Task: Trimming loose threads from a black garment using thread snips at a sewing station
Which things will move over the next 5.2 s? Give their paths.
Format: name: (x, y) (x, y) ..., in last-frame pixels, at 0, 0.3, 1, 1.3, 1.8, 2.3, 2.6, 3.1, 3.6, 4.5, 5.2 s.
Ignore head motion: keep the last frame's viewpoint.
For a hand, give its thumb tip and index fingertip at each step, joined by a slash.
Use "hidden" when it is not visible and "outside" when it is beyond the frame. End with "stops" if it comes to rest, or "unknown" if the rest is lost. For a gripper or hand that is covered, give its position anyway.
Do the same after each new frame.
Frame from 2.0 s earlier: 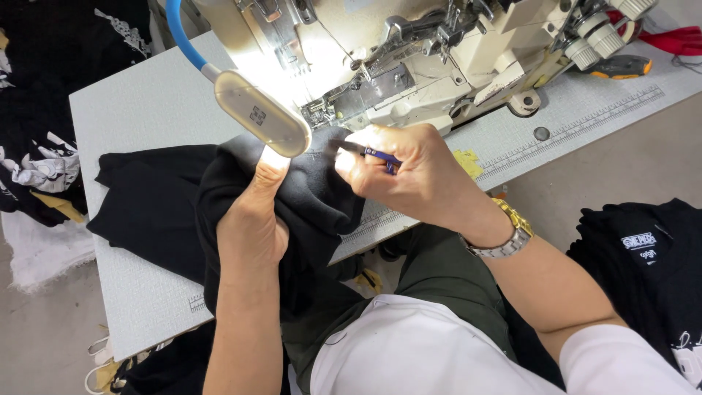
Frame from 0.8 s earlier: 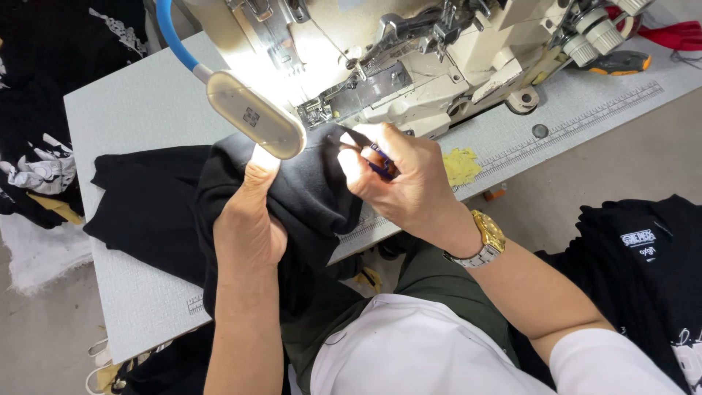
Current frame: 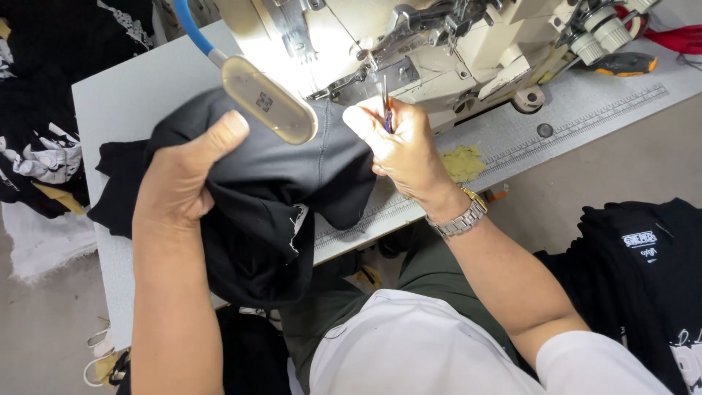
black T-shirt: (258, 197) (272, 202) (229, 207) (230, 207) (237, 205) (239, 203) (235, 204) (235, 191) stops
blue-handled thread snips: (387, 108) (386, 107) (369, 198) (371, 183) (384, 199) (374, 170) (382, 162) (389, 127) (386, 114) (369, 155) (385, 157)
left hand: (242, 120)/(238, 90) (268, 141)/(282, 122) (284, 141)/(293, 120) (280, 145)/(295, 122) (282, 157)/(291, 138) (293, 167)/(304, 150) (290, 161)/(294, 137) (318, 162)/(311, 138) (319, 161)/(306, 134) (317, 159)/(311, 144) (315, 152)/(307, 131)
right hand: (347, 115)/(378, 137) (348, 111)/(356, 129) (327, 171)/(332, 158) (353, 163)/(359, 177) (347, 170)/(353, 171) (351, 162)/(357, 177) (347, 162)/(355, 173) (344, 125)/(376, 164) (342, 112)/(358, 140) (344, 152)/(356, 158) (359, 154)/(367, 163)

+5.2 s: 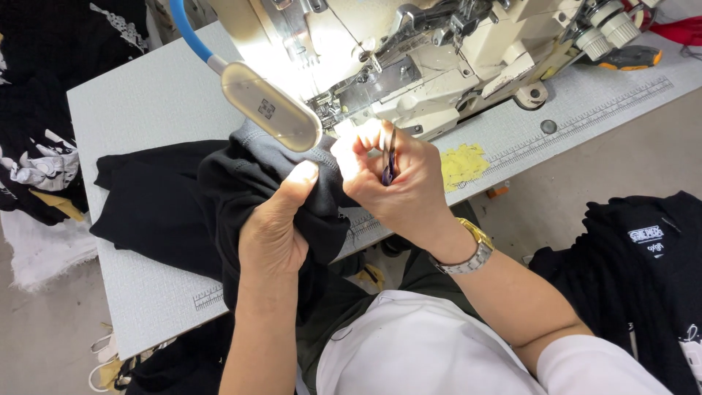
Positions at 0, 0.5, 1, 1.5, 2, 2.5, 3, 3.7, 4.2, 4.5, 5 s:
black T-shirt: (241, 197) (248, 204) (244, 198) (243, 197) (251, 182) (231, 195) (229, 188) (229, 202) stops
blue-handled thread snips: (389, 159) (367, 186) (392, 123) (396, 167) (382, 203) (407, 153) (385, 149) (409, 147) (363, 189) (399, 152) (362, 171)
left hand: (319, 156)/(309, 134) (323, 166)/(324, 156) (323, 174)/(327, 164) (315, 163)/(302, 136) (269, 207)/(257, 166) (295, 180)/(242, 90) (308, 153)/(288, 124) (291, 150)/(285, 126) (298, 162)/(268, 125) (283, 148)/(261, 112) (269, 145)/(260, 114)
right hand: (363, 157)/(372, 166) (340, 159)/(359, 166) (348, 165)/(357, 167) (349, 178)/(364, 151) (368, 213)/(369, 211) (361, 157)/(365, 144) (338, 165)/(357, 160) (364, 148)/(371, 154) (340, 162)/(346, 168) (354, 154)/(369, 162) (339, 178)/(363, 169)

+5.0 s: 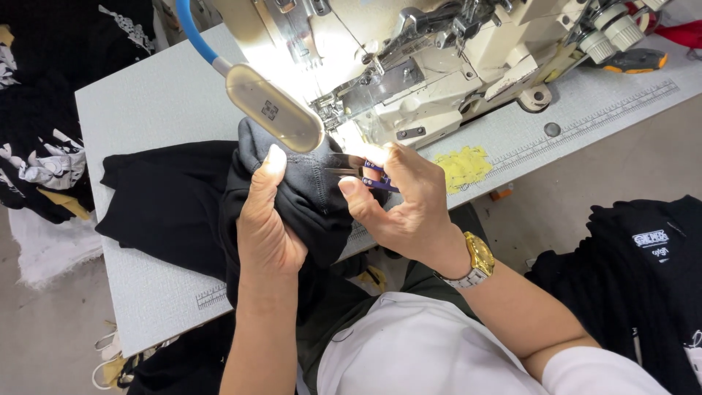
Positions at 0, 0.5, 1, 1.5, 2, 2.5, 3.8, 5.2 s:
black T-shirt: (235, 203) (238, 203) (258, 219) (273, 201) (295, 211) (282, 207) (222, 201) (230, 183)
blue-handled thread snips: (365, 173) (356, 171) (372, 200) (367, 263) (418, 209) (429, 149) (374, 169) (354, 155)
left hand: (274, 147)/(264, 116) (287, 143)/(283, 116) (230, 156)/(254, 145) (233, 122)/(248, 123) (287, 151)/(302, 126) (245, 144)/(254, 132) (328, 157)/(299, 111) (322, 155)/(281, 103)
right hand: (343, 179)/(366, 171) (345, 172)/(368, 183) (320, 247)/(329, 176) (364, 238)/(336, 216) (383, 193)/(401, 149) (385, 156)/(386, 143) (352, 160)/(366, 150) (353, 152)/(368, 156)

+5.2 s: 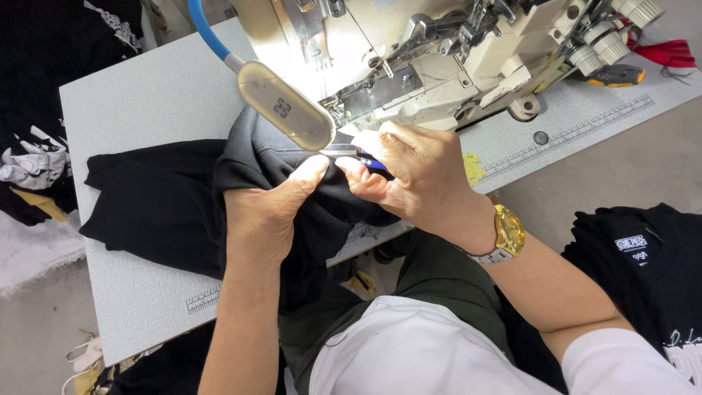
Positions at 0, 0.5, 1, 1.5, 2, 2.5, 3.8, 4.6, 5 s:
blue-handled thread snips: (360, 156) (383, 160) (408, 137) (390, 146) (371, 157) (393, 139) (370, 163) (361, 170) (354, 165)
left hand: (329, 155)/(289, 103) (302, 136)/(287, 100) (301, 131)/(288, 106) (314, 135)/(295, 111) (317, 148)/(306, 128) (326, 150)/(313, 128) (321, 150)/(296, 112) (321, 155)/(295, 120) (318, 150)/(294, 117)
right hand: (359, 153)/(373, 158) (356, 174)/(379, 182) (373, 145)/(387, 161) (414, 160)/(382, 145) (361, 162)/(375, 158) (391, 144)/(383, 147) (351, 155)/(349, 154) (348, 166)/(347, 163) (337, 155)/(350, 168)

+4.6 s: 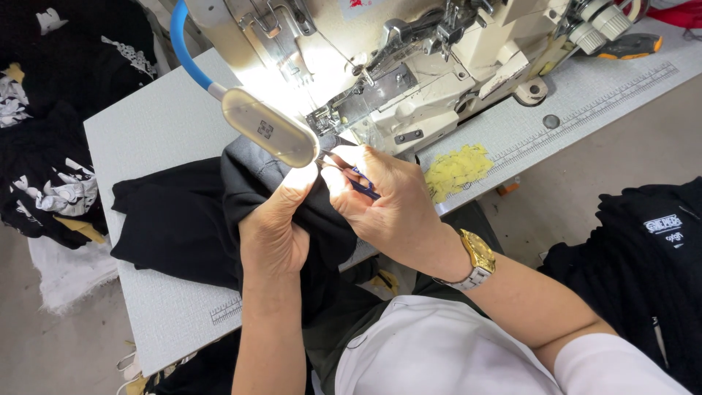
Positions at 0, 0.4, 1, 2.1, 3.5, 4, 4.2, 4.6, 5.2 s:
black T-shirt: (239, 206) (236, 207) (221, 212) (222, 216) (293, 211) (291, 217) (292, 216) (312, 221) (247, 221)
blue-handled thread snips: (353, 178) (344, 175) (345, 175) (348, 177) (382, 154) (426, 162) (428, 164) (409, 179) (405, 176)
left hand: (315, 167)/(286, 135) (310, 163)/(284, 132) (298, 157)/(266, 122) (303, 158)/(279, 137) (280, 142)/(284, 140) (263, 125)/(274, 124) (258, 129)/(271, 121) (339, 164)/(312, 124) (352, 170)/(303, 131)
right hand: (341, 175)/(339, 172) (325, 167)/(339, 178) (325, 185)/(362, 193) (317, 174)/(348, 187) (354, 143)/(381, 172) (400, 156)/(381, 161) (401, 160)/(381, 164) (383, 162)/(370, 164) (384, 160)/(375, 162)

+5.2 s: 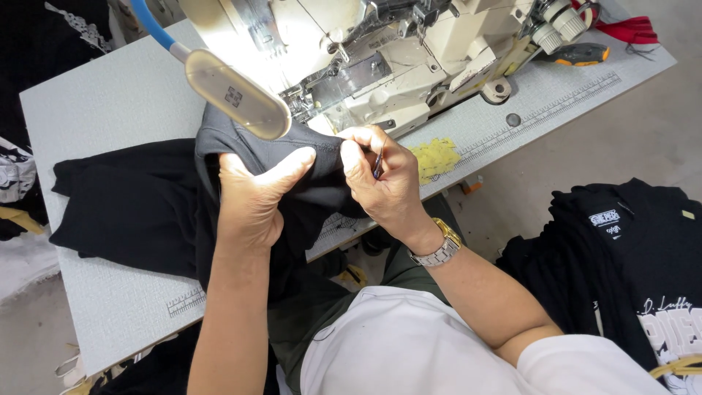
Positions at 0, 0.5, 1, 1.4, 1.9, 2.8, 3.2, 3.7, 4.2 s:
black T-shirt: (211, 203) (204, 206) (204, 203) (204, 201) (207, 202) (267, 197) (283, 238) (269, 241) (300, 214)
blue-handled thread snips: (377, 162) (349, 175) (375, 146) (346, 162) (343, 160) (467, 147) (582, 133) (454, 146) (375, 155)
left hand: (324, 154)/(274, 111) (326, 154)/(262, 114) (323, 148)/(256, 106) (318, 148)/(254, 109) (310, 149)/(282, 129) (312, 236)/(292, 181) (257, 321)/(243, 327) (291, 296)/(280, 288) (334, 250)/(252, 197)
right hand: (356, 145)/(347, 147) (334, 144)/(334, 144) (351, 138)/(355, 144) (323, 159)/(346, 180) (324, 154)/(334, 165) (421, 123)/(414, 147) (551, 89)/(531, 109) (352, 248)/(344, 250) (337, 164)/(336, 171)

